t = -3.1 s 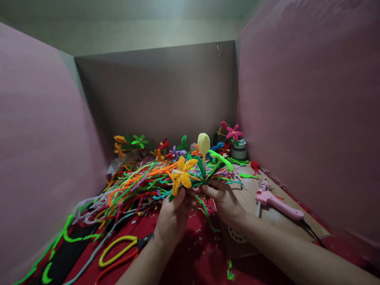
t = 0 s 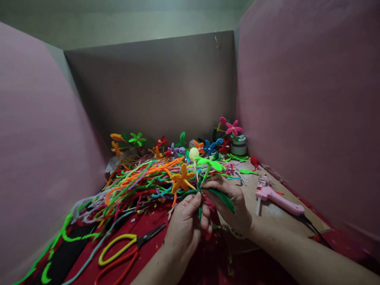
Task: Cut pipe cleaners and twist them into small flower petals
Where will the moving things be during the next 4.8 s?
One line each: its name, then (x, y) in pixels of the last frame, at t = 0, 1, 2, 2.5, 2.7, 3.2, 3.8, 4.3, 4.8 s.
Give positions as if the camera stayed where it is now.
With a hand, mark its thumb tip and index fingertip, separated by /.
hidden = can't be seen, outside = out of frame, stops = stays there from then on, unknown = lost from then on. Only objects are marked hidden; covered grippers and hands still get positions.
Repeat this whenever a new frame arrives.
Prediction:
pipe cleaner flower bouquet: (198, 179) (204, 182) (209, 167) (207, 163) (205, 163) (205, 162) stops
left hand: (201, 194)/(202, 204) (196, 194)/(188, 183) (176, 183)/(170, 170) (201, 196)/(203, 198) (201, 198)/(203, 200) (205, 203)/(210, 202) (204, 201)/(208, 198) (205, 201)/(208, 204) (203, 199)/(204, 195)
right hand: (206, 194)/(203, 188) (200, 198)/(196, 204) (205, 189)/(202, 191) (204, 186)/(198, 185) (203, 186)/(198, 184) (202, 189)/(198, 185) (203, 189)/(202, 192) stops

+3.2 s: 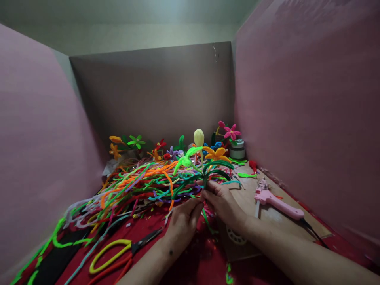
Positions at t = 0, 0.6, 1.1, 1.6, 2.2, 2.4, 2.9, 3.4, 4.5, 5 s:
pipe cleaner flower bouquet: (203, 165) (202, 163) (202, 164) (201, 163) (199, 165) (198, 166) (185, 184) (184, 178) (187, 187) (187, 194)
left hand: (203, 207)/(209, 206) (202, 205)/(207, 202) (203, 204)/(206, 208) (201, 202)/(202, 199) (201, 204)/(200, 202) (196, 200)/(197, 198) (199, 199)/(199, 205) (188, 194)/(188, 204) (192, 204)/(190, 202) unknown
right hand: (201, 192)/(196, 188) (202, 192)/(201, 195) (202, 192)/(200, 194) (202, 191)/(200, 197) (202, 192)/(201, 201) (202, 192)/(201, 200) (196, 207)/(186, 193) (204, 187)/(200, 187) (204, 182)/(204, 169) (202, 198)/(196, 186)

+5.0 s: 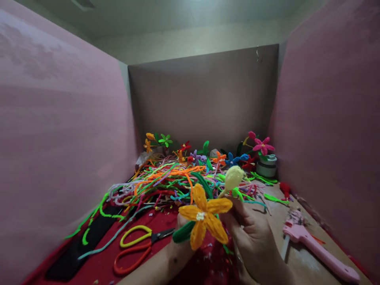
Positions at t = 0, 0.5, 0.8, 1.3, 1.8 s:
pipe cleaner flower bouquet: (209, 204) (242, 191) (262, 144) (249, 137) (267, 135)
right hand: (224, 213)/(219, 198) (246, 191)/(240, 188) (264, 148)/(258, 147) (246, 140)/(245, 138) (268, 137)/(264, 135)

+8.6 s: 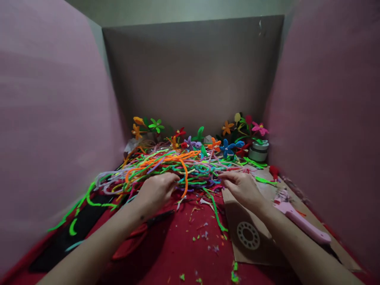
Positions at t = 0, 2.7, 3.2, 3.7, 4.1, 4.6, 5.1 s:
left hand: (177, 185)/(180, 186) (169, 171)/(174, 171) (167, 170)/(172, 170) (158, 163)/(159, 152) (169, 170)/(170, 153) (166, 169)/(169, 155) (176, 174)/(180, 172)
right hand: (224, 179)/(216, 177) (262, 204)/(270, 211) (254, 265)/(239, 260) (197, 248)/(190, 238) (194, 248)/(192, 239) (197, 242)/(194, 234) (196, 242)/(196, 236)

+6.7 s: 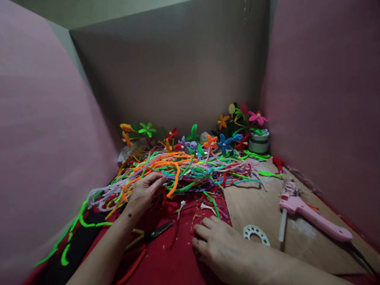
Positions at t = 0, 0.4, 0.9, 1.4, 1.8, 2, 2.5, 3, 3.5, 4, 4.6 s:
pale pink pipe cleaner: hidden hidden hidden hidden hidden (216, 163) (248, 148) (199, 175) (184, 194) (189, 197) (197, 213)
left hand: (167, 179)/(166, 183) (172, 184)/(166, 193) (171, 189)/(174, 186) (169, 177)/(175, 170) (196, 172)/(199, 162) (193, 184)/(197, 175) (192, 182)/(198, 174) (190, 167)/(196, 168) (159, 166)/(164, 169) (160, 177)/(167, 178) (176, 186)/(183, 183)

